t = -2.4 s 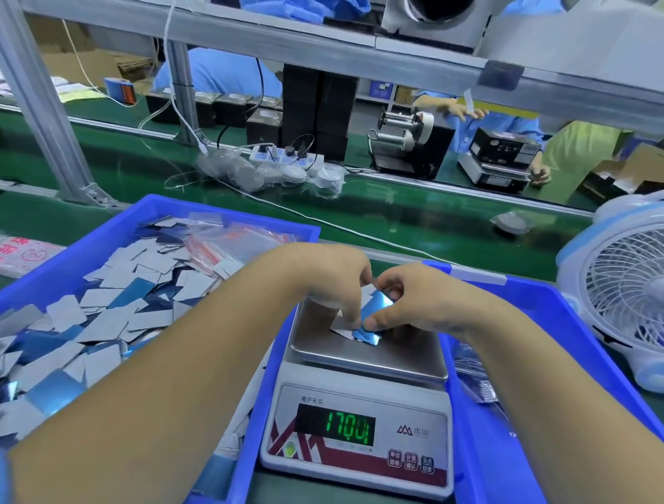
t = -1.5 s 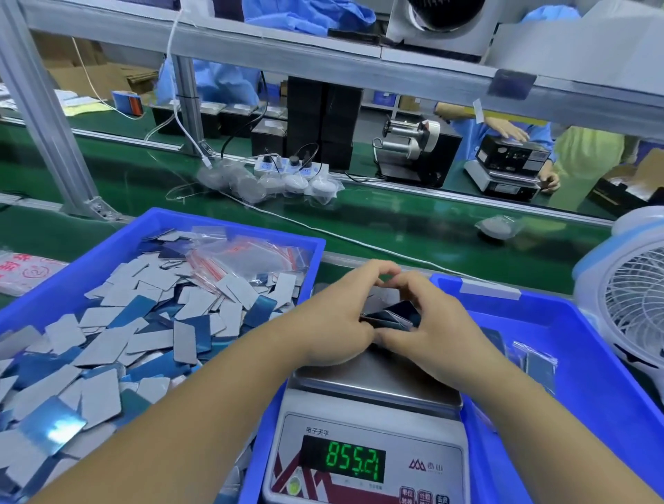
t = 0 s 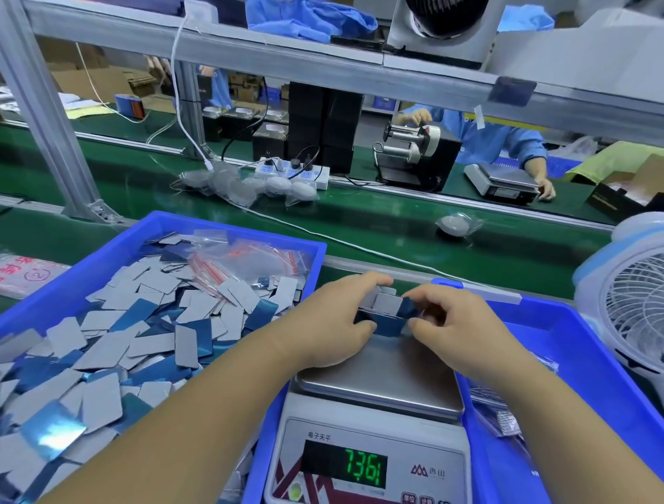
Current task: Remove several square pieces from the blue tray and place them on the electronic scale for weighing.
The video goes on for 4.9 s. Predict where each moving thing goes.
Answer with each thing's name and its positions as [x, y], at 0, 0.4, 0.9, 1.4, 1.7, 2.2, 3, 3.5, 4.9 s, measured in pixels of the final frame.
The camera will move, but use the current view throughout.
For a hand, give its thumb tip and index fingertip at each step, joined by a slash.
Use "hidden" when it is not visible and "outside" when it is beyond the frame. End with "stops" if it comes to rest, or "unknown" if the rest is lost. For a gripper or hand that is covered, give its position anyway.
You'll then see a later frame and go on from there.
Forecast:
stack of blue and white square pieces: [386, 312] [389, 313] [387, 312] [386, 313] [388, 315] [391, 312] [398, 317] [393, 317] [389, 320]
left hand: [370, 317]/[391, 273] [370, 317]/[399, 273] [375, 316]/[394, 258] [374, 318]/[401, 263] [383, 320]/[398, 254] [385, 319]/[397, 264] [386, 322]/[397, 267] [385, 314]/[398, 282] [377, 319]/[399, 276]
right hand: [408, 321]/[397, 313] [426, 324]/[409, 319] [416, 327]/[406, 323] [394, 303]/[391, 296] [395, 301]/[398, 302] [406, 291]/[407, 295] [425, 295]/[421, 295] [421, 319]/[396, 310] [399, 329]/[397, 302]

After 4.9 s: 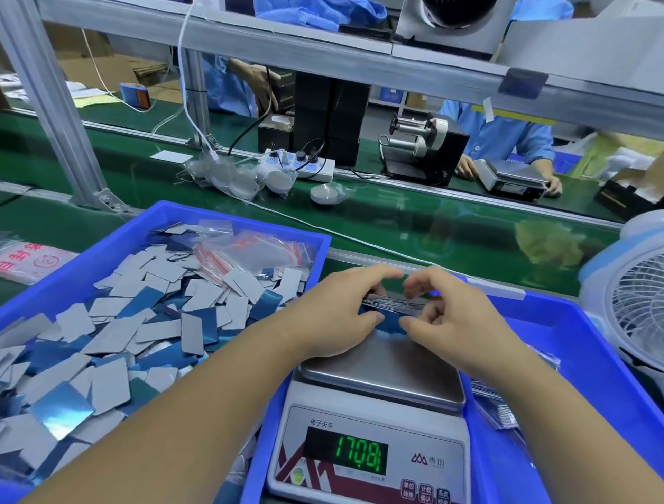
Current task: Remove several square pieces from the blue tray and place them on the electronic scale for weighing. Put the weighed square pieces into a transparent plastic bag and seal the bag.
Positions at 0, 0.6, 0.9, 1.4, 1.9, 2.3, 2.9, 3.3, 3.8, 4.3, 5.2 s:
stack of blue and white square pieces: [392, 312] [399, 310] [398, 310] [396, 311] [395, 312] [374, 326] [378, 329] [378, 329] [378, 329] [378, 329] [375, 324]
small transparent plastic bag: hidden hidden hidden hidden hidden hidden hidden hidden [352, 301] [383, 259] [350, 237]
left hand: [381, 311]/[403, 269] [380, 316]/[409, 255] [386, 317]/[424, 262] [380, 312]/[426, 272] [379, 310]/[415, 270] [268, 261]/[277, 240] [261, 262]/[278, 263] [299, 246]/[264, 262] [400, 278]/[370, 270] [334, 188]/[370, 237] [371, 272]/[364, 282]
right hand: [402, 321]/[401, 295] [390, 321]/[386, 303] [393, 325]/[375, 304] [388, 322]/[364, 310] [378, 324]/[371, 318] [374, 316]/[376, 308] [402, 289]/[398, 293] [401, 292]/[399, 296] [386, 288]/[375, 279] [402, 279]/[416, 273] [374, 323]/[389, 315]

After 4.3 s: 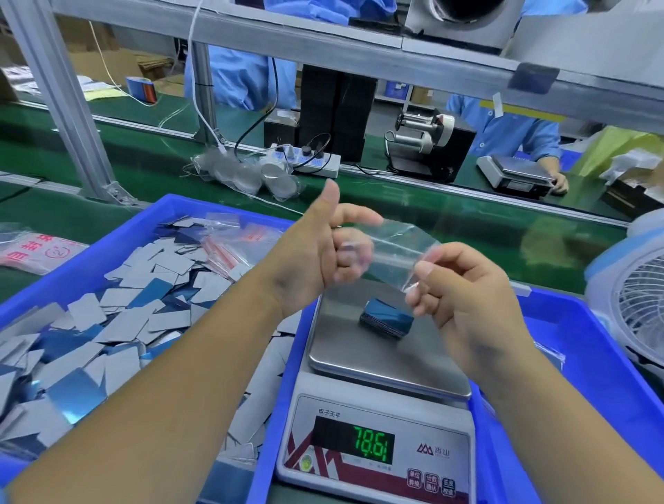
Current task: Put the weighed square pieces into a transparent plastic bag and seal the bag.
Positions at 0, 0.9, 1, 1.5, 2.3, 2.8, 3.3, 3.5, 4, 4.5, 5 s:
stack of blue and white square pieces: [386, 319] [382, 317] [383, 316] [383, 319] [397, 272] [413, 266] [401, 270] [386, 249] [371, 242] [398, 300] [395, 298]
small transparent plastic bag: [392, 253] [360, 230] [359, 230] [352, 234] [348, 233] [370, 246] [381, 239] [363, 225] [374, 237] [399, 290] [395, 294]
left hand: [345, 181]/[379, 230] [379, 265]/[372, 276] [380, 262]/[368, 272] [376, 259]/[370, 270] [380, 226]/[372, 260] [393, 249]/[390, 266] [400, 271]/[409, 273] [390, 246]/[395, 245] [413, 269]/[413, 263] [402, 287]/[409, 266] [388, 268]/[389, 268]
right hand: [410, 273]/[426, 266] [381, 316]/[395, 309] [380, 317]/[397, 317] [371, 331]/[379, 315] [395, 281]/[389, 260] [401, 273]/[404, 256] [395, 281]/[411, 259] [393, 281]/[410, 258] [406, 272]/[402, 255] [402, 274]/[413, 272] [408, 284]/[415, 275]

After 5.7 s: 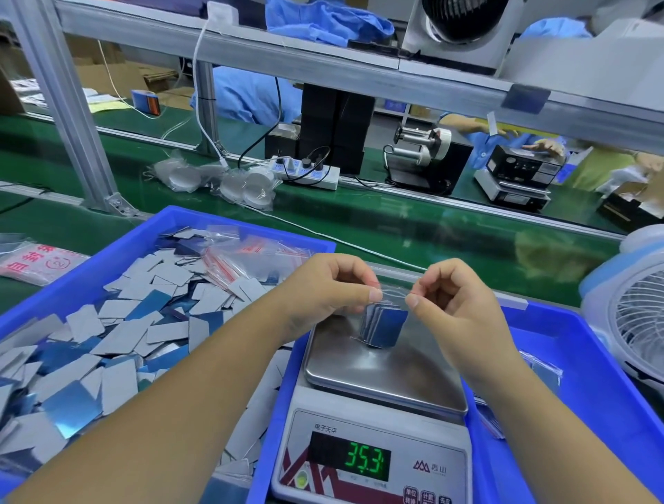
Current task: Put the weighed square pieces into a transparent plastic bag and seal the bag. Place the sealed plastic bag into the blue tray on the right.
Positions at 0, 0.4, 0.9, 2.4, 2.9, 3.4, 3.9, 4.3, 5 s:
stack of blue and white square pieces: [385, 325] [383, 326] [384, 325] [389, 329] [390, 339] [389, 335] [389, 333] [398, 334] hidden
small transparent plastic bag: [385, 318] [383, 319] [384, 319] [389, 322] [389, 335] [389, 333] [387, 331] [396, 333] hidden
left hand: [382, 300]/[379, 292] [377, 303]/[374, 295] [384, 300]/[382, 296] [370, 299]/[369, 303] [359, 272]/[356, 283] [351, 264]/[331, 288] [352, 266]/[328, 295] [392, 245]/[356, 270] [360, 239]/[338, 268]
right hand: [408, 298]/[420, 289] [402, 301]/[417, 290] [399, 303]/[416, 292] [403, 307]/[435, 300] [394, 321]/[403, 323] [407, 306]/[410, 308] [367, 334]/[395, 313] [392, 342]/[413, 328] [465, 318]/[471, 332]

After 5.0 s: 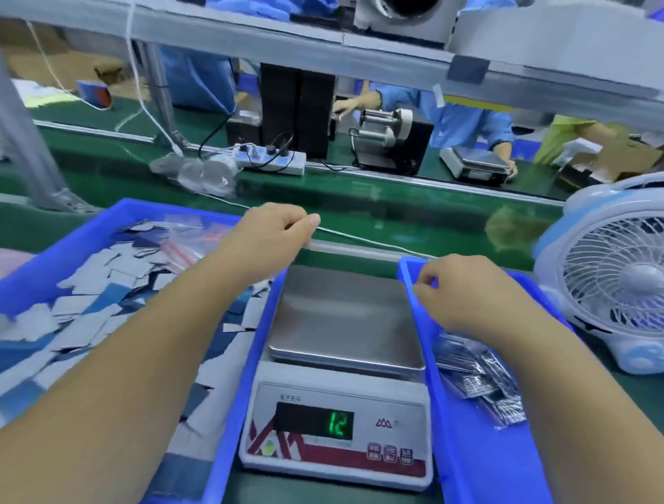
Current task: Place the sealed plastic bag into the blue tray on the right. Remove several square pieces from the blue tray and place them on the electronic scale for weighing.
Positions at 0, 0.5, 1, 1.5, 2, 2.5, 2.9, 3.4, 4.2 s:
loose bunch of blue and white square pieces: hidden hidden hidden [236, 289] [242, 294] [241, 245] [237, 244] [233, 228] [343, 310]
left hand: [315, 215]/[296, 245] [203, 258]/[206, 248] [247, 292]/[209, 261] [240, 317]/[223, 267] [234, 320]/[253, 261] [235, 250]/[217, 178] [231, 250]/[242, 240] [226, 233]/[226, 235] [336, 293]/[343, 275]
right hand: [421, 284]/[428, 297] [317, 301]/[324, 308] [317, 308]/[321, 319] [318, 310]/[320, 319] [319, 308]/[321, 319] [323, 306]/[323, 317] [325, 304]/[323, 315] [337, 295]/[334, 307] [368, 270]/[361, 283]

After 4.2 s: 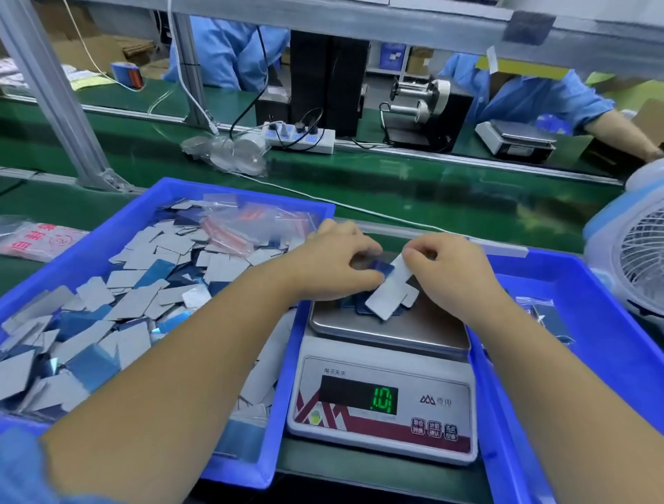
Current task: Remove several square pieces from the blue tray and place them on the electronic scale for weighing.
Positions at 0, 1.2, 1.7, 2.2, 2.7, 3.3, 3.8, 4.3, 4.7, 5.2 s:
single white square piece: hidden hidden hidden hidden [332, 227] [375, 227] [291, 244] hidden hidden hidden
single blue square piece: hidden hidden [378, 278] [378, 278] [378, 278] [392, 259] [384, 279] [373, 281] [374, 280] hidden
left hand: [377, 271]/[383, 253] [390, 264]/[381, 241] [350, 246]/[359, 243] [287, 305]/[288, 290] [327, 212]/[323, 208] [366, 213]/[358, 208] [279, 229]/[289, 227] [275, 249]/[268, 257] [316, 224]/[324, 231] [383, 287]/[366, 283]
right hand: [410, 249]/[403, 262] [409, 265]/[393, 259] [414, 268]/[402, 261] [403, 264]/[391, 266] [417, 245]/[408, 253] [384, 256]/[387, 251] [379, 264]/[391, 264] [381, 274]/[391, 277] [384, 273]/[393, 275] [394, 279]/[396, 257]

